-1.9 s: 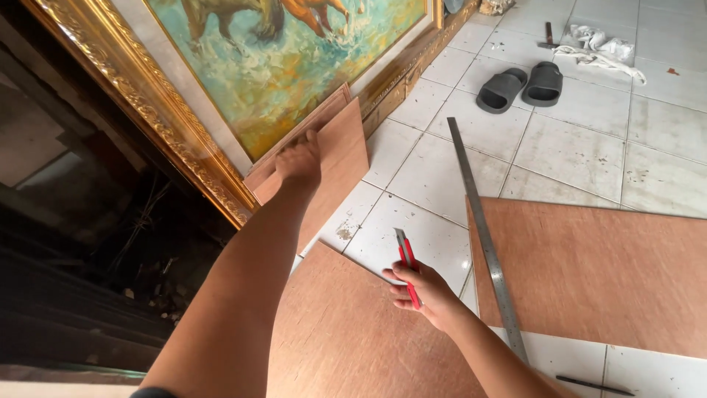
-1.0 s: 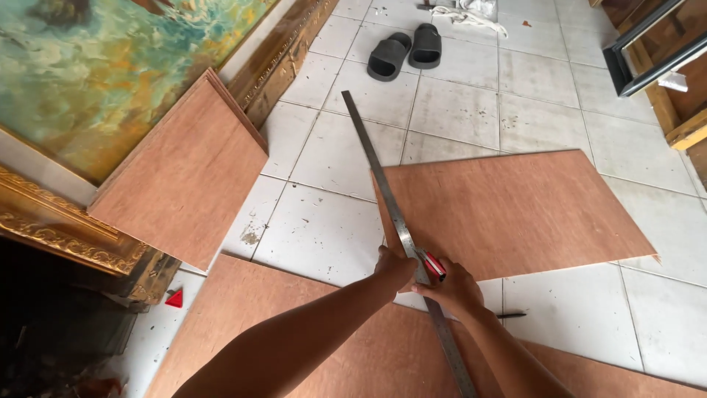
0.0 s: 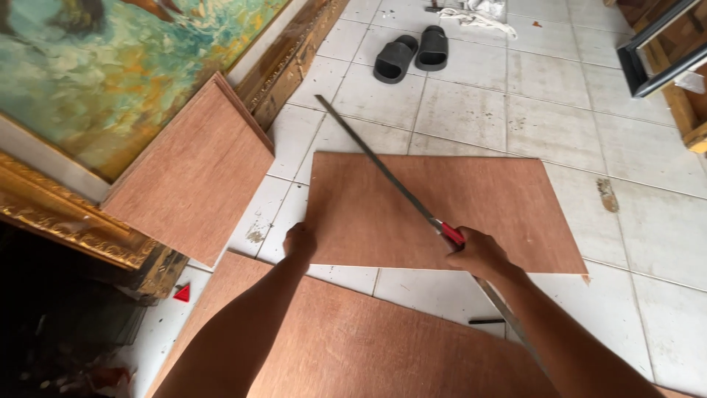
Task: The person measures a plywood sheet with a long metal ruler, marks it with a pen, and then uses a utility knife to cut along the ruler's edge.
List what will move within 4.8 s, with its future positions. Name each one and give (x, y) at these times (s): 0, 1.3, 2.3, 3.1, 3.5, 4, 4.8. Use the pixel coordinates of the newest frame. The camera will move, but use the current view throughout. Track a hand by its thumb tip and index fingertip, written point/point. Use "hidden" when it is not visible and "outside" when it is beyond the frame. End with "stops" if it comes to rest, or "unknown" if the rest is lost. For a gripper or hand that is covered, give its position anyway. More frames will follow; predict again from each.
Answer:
rectangular plywood sheet: (435, 212) (415, 213) stops
long metal ruler: (439, 227) (475, 253) (467, 252) (476, 249) (468, 249) stops
red utility knife: (451, 233) (551, 257) (446, 332) stops
black pen: (488, 322) (488, 322) (502, 307) (453, 217) (447, 220) (444, 220) (441, 222)
left hand: (313, 233)/(314, 230) (281, 248)/(277, 243) (308, 237)/(272, 242) (312, 235)/(274, 246) stops
right hand: (446, 260)/(450, 242) (578, 265)/(551, 263) (509, 327)/(498, 305) (437, 214)/(428, 216) (421, 219)/(425, 240) stops

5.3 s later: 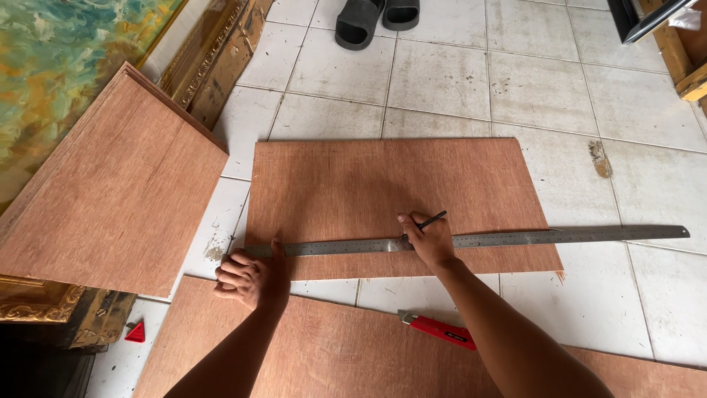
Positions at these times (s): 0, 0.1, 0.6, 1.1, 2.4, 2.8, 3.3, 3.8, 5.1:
rectangular plywood sheet: (394, 202) (394, 202) (396, 205) (381, 245) (376, 224) stops
long metal ruler: (455, 240) (456, 239) (468, 242) (453, 231) (443, 184) (444, 187) (443, 191) (437, 193) (423, 191)
black pen: (426, 222) (433, 222) (443, 241) (422, 238) (404, 190) (406, 187) (399, 169) (399, 167) (448, 181)
left hand: (279, 240)/(243, 258) (278, 226)/(240, 255) (270, 234)/(252, 215) (223, 238)/(209, 246) (262, 187)/(234, 198) (259, 185)/(232, 200) (264, 186)/(232, 199) (265, 186)/(233, 200) (313, 211)/(284, 201)
right hand: (400, 216)/(403, 232) (404, 208)/(401, 220) (426, 256)/(419, 231) (416, 248)/(403, 231) (388, 193)/(381, 179) (389, 195)/(387, 179) (382, 162)/(379, 154) (376, 167)/(379, 183) (432, 189)/(432, 171)

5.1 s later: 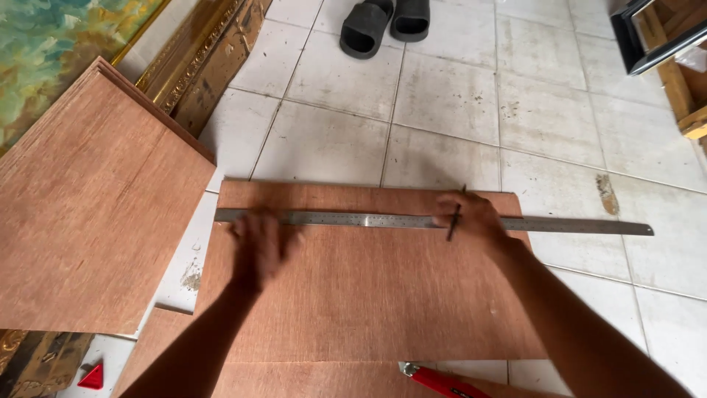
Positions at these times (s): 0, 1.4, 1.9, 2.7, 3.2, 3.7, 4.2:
rectangular plywood sheet: (373, 265) (385, 291) (383, 306) (388, 286) stops
long metal ruler: (425, 221) (385, 305) (384, 312) (386, 297) (384, 272) (381, 263) (381, 262)
red utility knife: (442, 383) (442, 383) (442, 383) (398, 319) (389, 312) stops
black pen: (455, 216) (385, 297) (501, 339) (629, 309) stops
left hand: (304, 236)/(272, 223) (286, 339)/(265, 292) (341, 356)/(336, 306) (358, 308)/(355, 266) (370, 260)/(365, 222) (373, 261)/(368, 212) (376, 256)/(371, 209)
right hand: (435, 220)/(436, 200) (386, 268)/(394, 249) (490, 340)/(503, 328) (389, 345)/(405, 312) (388, 335)/(399, 299) (383, 331)/(398, 299) (380, 328)/(397, 299)

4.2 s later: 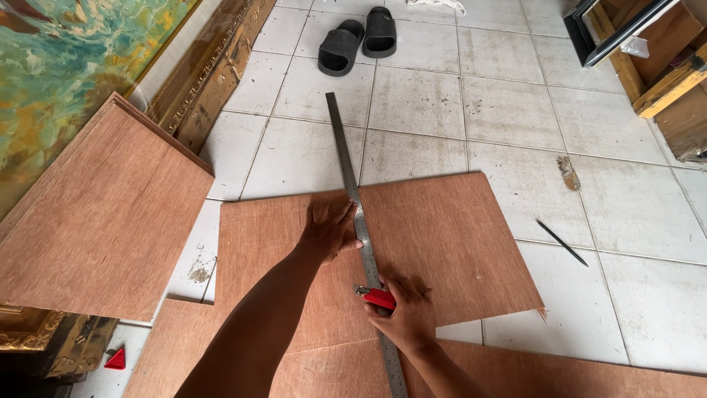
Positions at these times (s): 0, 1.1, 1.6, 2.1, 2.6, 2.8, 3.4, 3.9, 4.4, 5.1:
red utility knife: (378, 297) (378, 298) (378, 300) (392, 355) (392, 357) (391, 356) (390, 356) (394, 357) (396, 356) (383, 195)
left hand: (361, 243)/(354, 203) (354, 245)/(354, 202) (362, 247)/(354, 208) (368, 268)/(357, 206) stops
right hand: (368, 306)/(382, 278) (371, 307)/(381, 279) (370, 310)/(381, 280) (383, 356)/(394, 323) (376, 362)/(390, 325) (377, 359)/(390, 323) (377, 359)/(389, 322) (380, 361)/(390, 321) (378, 359)/(391, 322) (381, 206)/(380, 209)

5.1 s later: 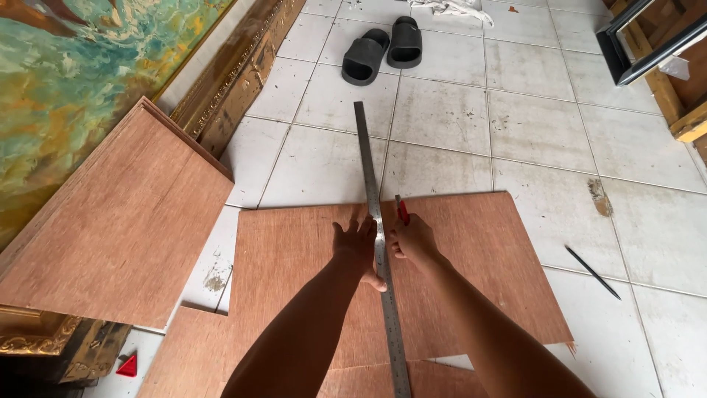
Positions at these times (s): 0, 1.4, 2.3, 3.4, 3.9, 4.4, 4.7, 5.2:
long metal ruler: (382, 260) (381, 262) (384, 272) (381, 278) (379, 304) (353, 295) (352, 278) (353, 264)
red utility knife: (402, 212) (385, 214) (397, 284) (410, 389) (430, 358) (430, 286) (396, 235) (380, 206)
left hand: (384, 290)/(376, 225) (386, 294)/(376, 230) (381, 299)/(377, 231) (384, 296)/(375, 226) (374, 327)/(387, 290) (351, 382)/(369, 322) (351, 380)/(367, 315) (351, 373)/(367, 312)
right hand: (398, 222)/(396, 225) (379, 222)/(391, 232) (390, 299)/(403, 305) outside (424, 384)/(437, 361) (415, 307)/(429, 299) (392, 243)/(393, 251) (377, 215)/(383, 219)

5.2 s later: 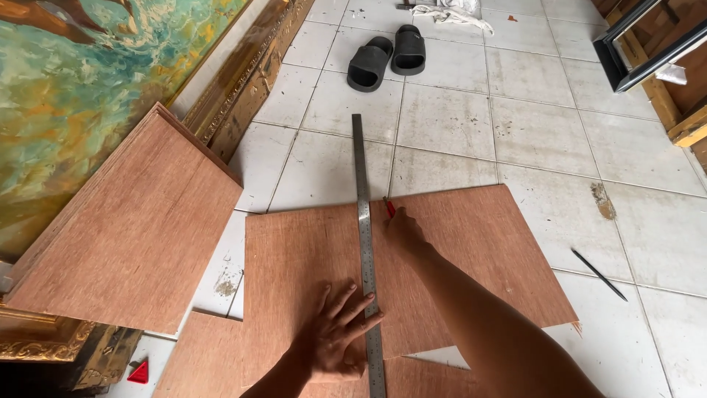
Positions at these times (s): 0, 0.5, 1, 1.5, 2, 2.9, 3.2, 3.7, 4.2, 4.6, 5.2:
rectangular plywood sheet: (395, 273) (395, 273) (395, 273) (395, 273) (395, 273) (387, 258) (367, 260) (369, 263) (389, 251) (390, 233) (351, 284)
long metal ruler: (368, 265) (366, 268) (367, 281) (365, 355) outside hidden outside outside stops
red utility knife: (391, 209) (390, 209) (394, 226) (414, 310) (432, 393) (522, 262) (612, 288) (611, 307) stops
left hand: (366, 375)/(383, 313) (368, 366)/(384, 315) (367, 372)/(385, 316) (365, 365)/(385, 325) (363, 352)/(380, 308) (261, 286)/(255, 274) (224, 289)/(218, 281) (219, 314)/(219, 285) (210, 276)/(205, 267) (244, 205)/(228, 195) (295, 265)/(284, 255)
right hand: (388, 218)/(394, 221) (388, 220)/(392, 225) (392, 242)/(401, 241) (410, 322)/(423, 321) outside (507, 291)/(524, 272) (588, 315)/(616, 300) (532, 267)/(547, 255) (549, 223)/(566, 217) (492, 221)/(498, 201) (296, 330)/(305, 306)

